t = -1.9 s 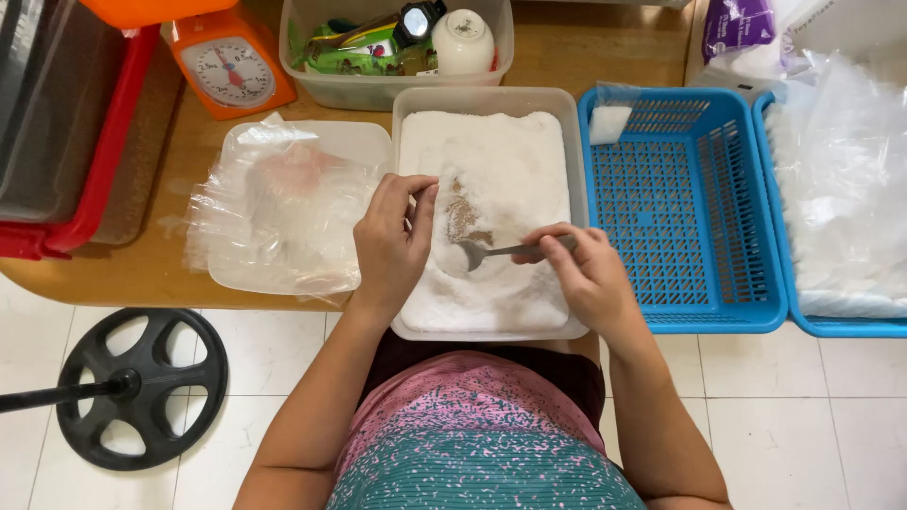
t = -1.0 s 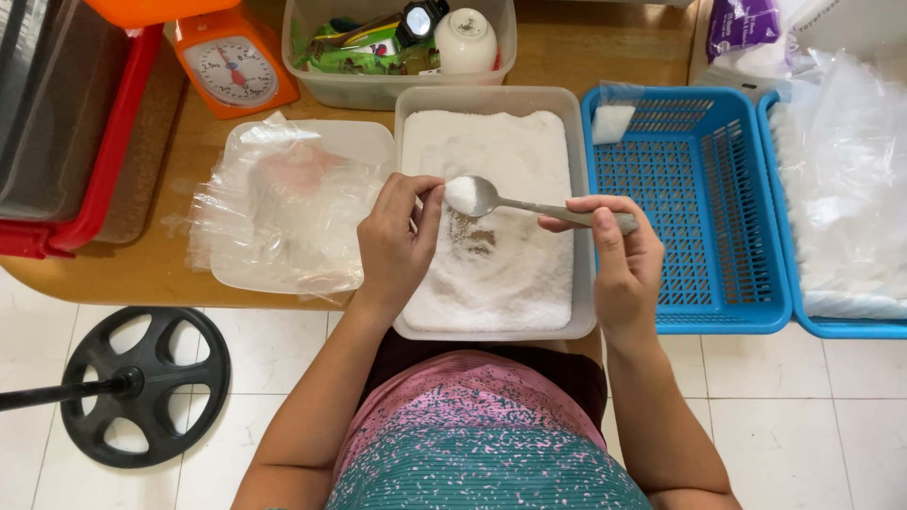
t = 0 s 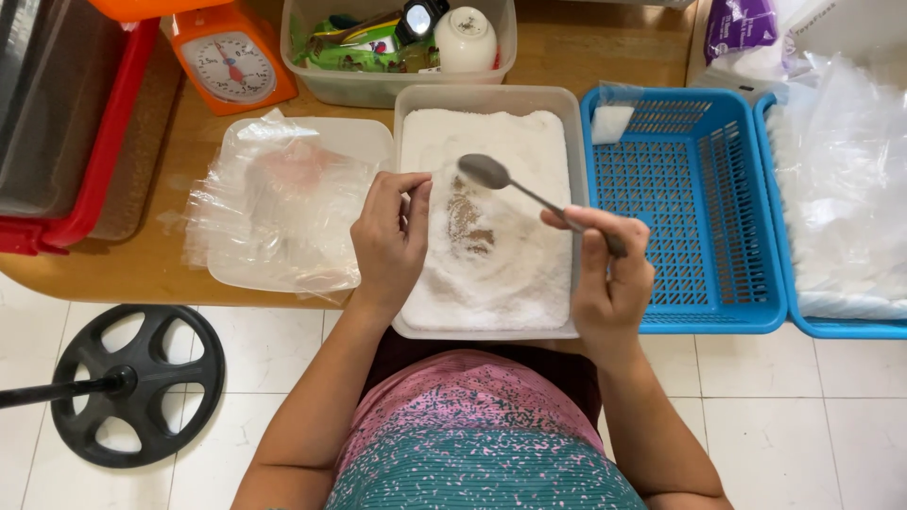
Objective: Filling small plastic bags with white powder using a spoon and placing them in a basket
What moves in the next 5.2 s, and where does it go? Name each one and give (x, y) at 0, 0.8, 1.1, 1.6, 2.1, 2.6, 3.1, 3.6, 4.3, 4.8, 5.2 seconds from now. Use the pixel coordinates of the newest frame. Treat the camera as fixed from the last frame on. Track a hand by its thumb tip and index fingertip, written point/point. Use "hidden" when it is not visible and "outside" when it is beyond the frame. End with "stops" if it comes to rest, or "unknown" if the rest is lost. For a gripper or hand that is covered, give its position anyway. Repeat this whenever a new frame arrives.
metal spoon: (541, 203) (527, 248) (501, 254) (545, 232) (548, 211) (504, 208) (458, 216) (517, 206) (495, 233) (518, 247) (553, 218)
left hand: (421, 183)/(427, 182) (434, 186)/(436, 186) (434, 186)/(438, 187) (437, 185)/(439, 186) (439, 187)/(441, 187) (437, 185)/(439, 187) (413, 181)/(420, 180) (430, 183)/(429, 179) stops
right hand: (593, 234)/(566, 215) (561, 240)/(539, 241) (527, 245)/(508, 247) (604, 227)/(575, 225) (619, 215)/(589, 214) (545, 213)/(524, 207) (478, 247)/(459, 233) (555, 231)/(531, 218) (523, 236)/(502, 229) (553, 232)/(528, 235) (618, 218)/(588, 219)

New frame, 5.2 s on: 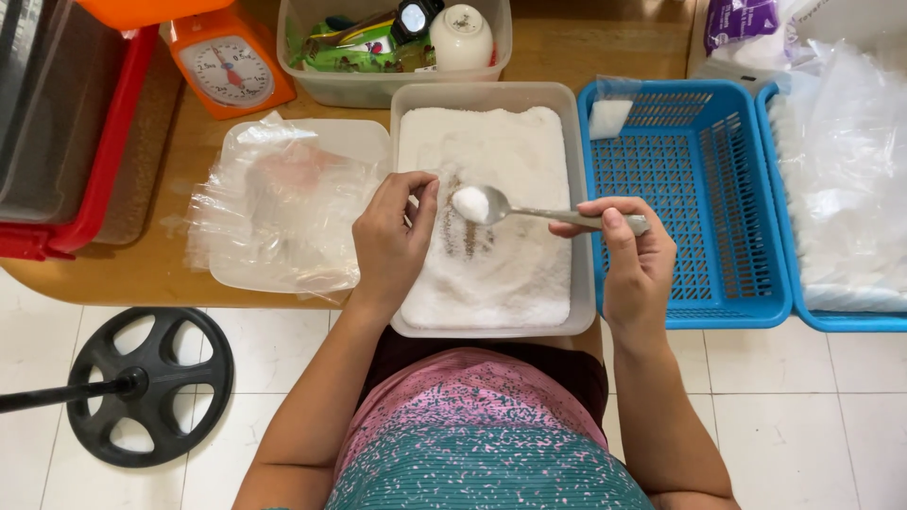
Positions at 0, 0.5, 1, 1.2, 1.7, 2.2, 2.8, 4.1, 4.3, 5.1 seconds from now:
metal spoon: (548, 214) (523, 202) (460, 208) (508, 204) (513, 201) (522, 249) (509, 243) (495, 203) (454, 210) (520, 199)
left hand: (432, 183)/(434, 185) (435, 185)/(437, 187) (411, 181)/(416, 182) (413, 178)/(417, 181) (420, 181)/(423, 184) (421, 182)/(424, 185) (423, 182)/(425, 184) (431, 185)/(431, 188) (414, 183)/(418, 186) (412, 179)/(417, 183)
right hand: (613, 212)/(584, 214) (574, 201)/(550, 201) (496, 227)/(468, 220) (561, 224)/(531, 212) (536, 218)/(516, 206) (554, 239)/(532, 242) (540, 229)/(516, 235) (529, 204)/(506, 200) (485, 223)/(464, 214) (551, 207)/(529, 200)

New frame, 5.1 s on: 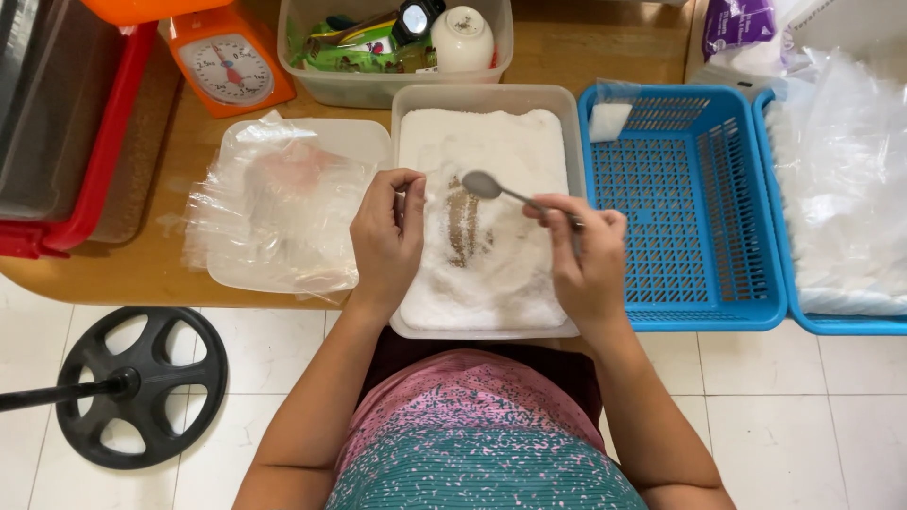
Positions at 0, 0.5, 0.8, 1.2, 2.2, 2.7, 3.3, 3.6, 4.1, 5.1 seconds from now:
metal spoon: (523, 200) (488, 223) (501, 252) (516, 245) (494, 207) (474, 206) (522, 207) (521, 241) (503, 252) (565, 216)
left hand: (416, 179)/(420, 183) (418, 180)/(420, 183) (420, 181)/(422, 184) (422, 181)/(424, 183) (437, 187)/(437, 189) (407, 180)/(414, 184) (416, 180)/(419, 184) (418, 181)/(420, 186) (421, 182)/(423, 187) (424, 184)/(427, 187)
right hand: (554, 208)/(532, 201) (517, 230)/(493, 218) (530, 243)/(507, 246) (561, 228)/(532, 232) (528, 205)/(504, 199) (517, 233)/(487, 220) (537, 224)/(519, 210) (551, 246)/(530, 240) (522, 243)/(504, 245) (635, 214)/(601, 217)

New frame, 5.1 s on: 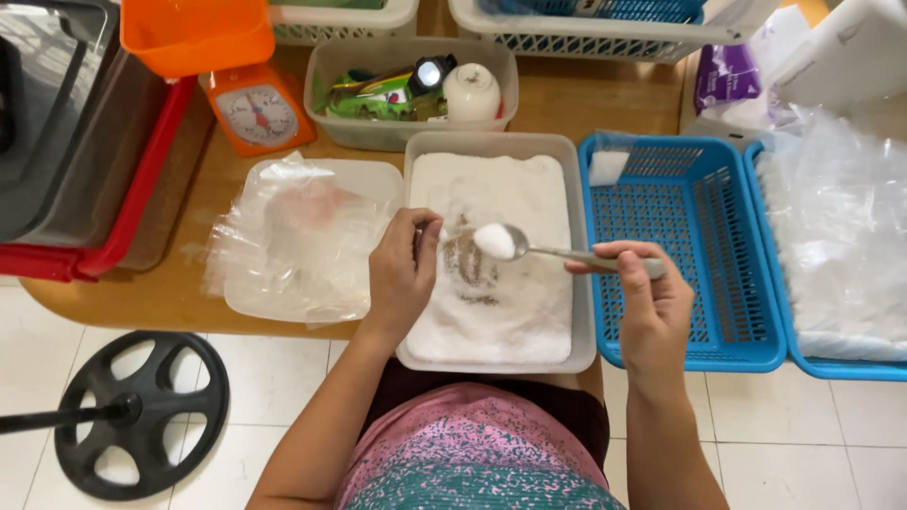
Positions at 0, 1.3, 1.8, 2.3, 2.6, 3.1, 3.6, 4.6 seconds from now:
metal spoon: (567, 255) (587, 243) (578, 256) (574, 272) stops
small clear plastic bag: (431, 239) (403, 222) (389, 197) (484, 256) (486, 271) (485, 252) (491, 263) (489, 241)
left hand: (435, 222)/(437, 225) (384, 194)/(375, 177) (348, 105)/(334, 126) (451, 166)/(428, 165) (383, 168)/(356, 118) (517, 292)/(525, 252) (505, 306)/(520, 285) (495, 293)/(508, 254)
right hand: (632, 254)/(601, 256) (613, 260)/(595, 248) (604, 272)/(586, 263) (465, 323)/(471, 269) (451, 369)/(443, 334) (458, 344)/(461, 333) (523, 251)/(520, 193) (524, 163)/(496, 151)

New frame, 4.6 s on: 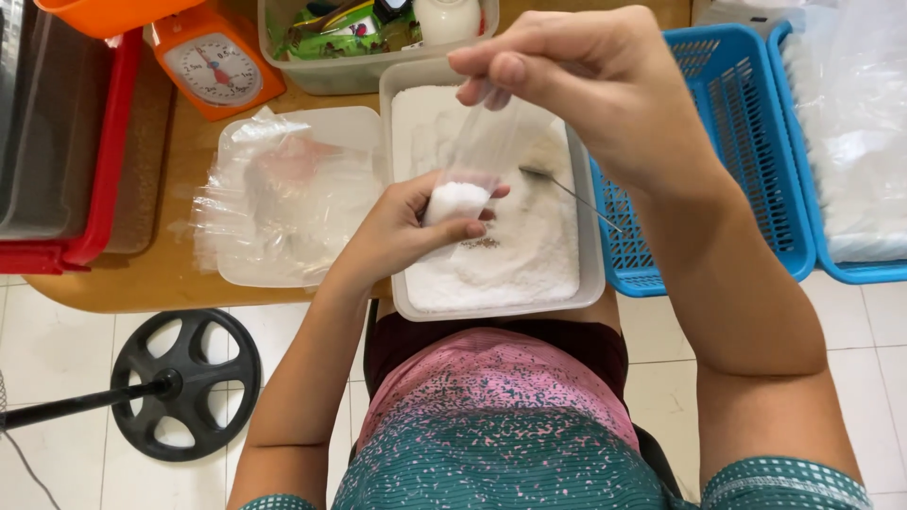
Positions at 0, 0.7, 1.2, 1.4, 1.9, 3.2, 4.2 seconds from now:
small clear plastic bag: (468, 173) (405, 200) (419, 172) (420, 168) (423, 161) (418, 156) (431, 155)
left hand: (485, 231)/(496, 186) (396, 223)/(383, 242) (396, 195)/(372, 212) (401, 186)/(376, 204) (399, 183)/(361, 204) (383, 174)/(352, 178) (389, 174)/(360, 167)
right hand: (488, 66)/(455, 58) (479, 184)/(467, 149) (483, 152)/(491, 155) (492, 149)/(495, 154) (489, 142)/(494, 149) (474, 156)/(477, 148) (484, 155)/(493, 155)

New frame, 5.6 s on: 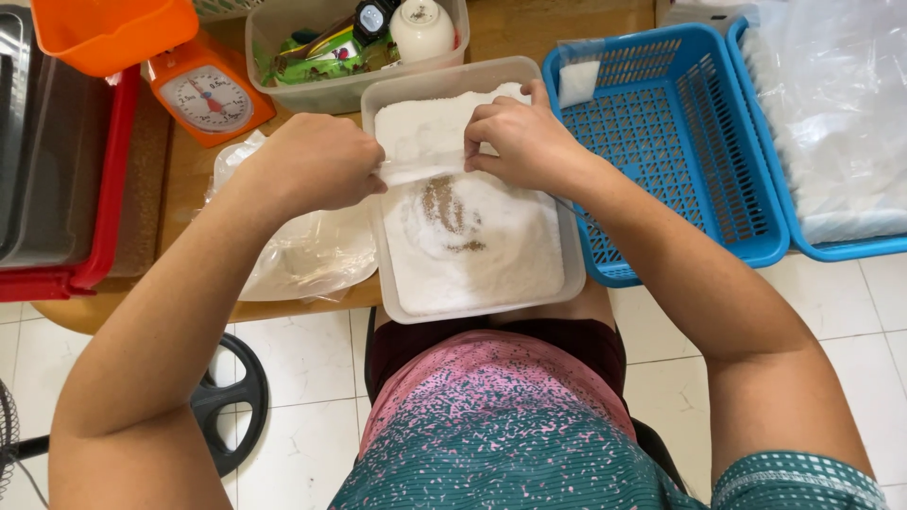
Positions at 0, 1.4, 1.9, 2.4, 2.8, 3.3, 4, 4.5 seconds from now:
left hand: (380, 186)/(345, 177) (378, 190)/(346, 180) (378, 188)/(346, 180) (380, 197)/(346, 182) (381, 199)/(349, 181) (365, 194)/(330, 203) (416, 163)/(456, 149) (467, 196)/(466, 162)
right hand: (467, 164)/(479, 161) (467, 168)/(480, 168) (468, 167)/(478, 166) (468, 170)/(478, 166) (467, 172)/(479, 168) (471, 182)/(479, 149) (425, 256)/(426, 223) (441, 227)/(449, 231)

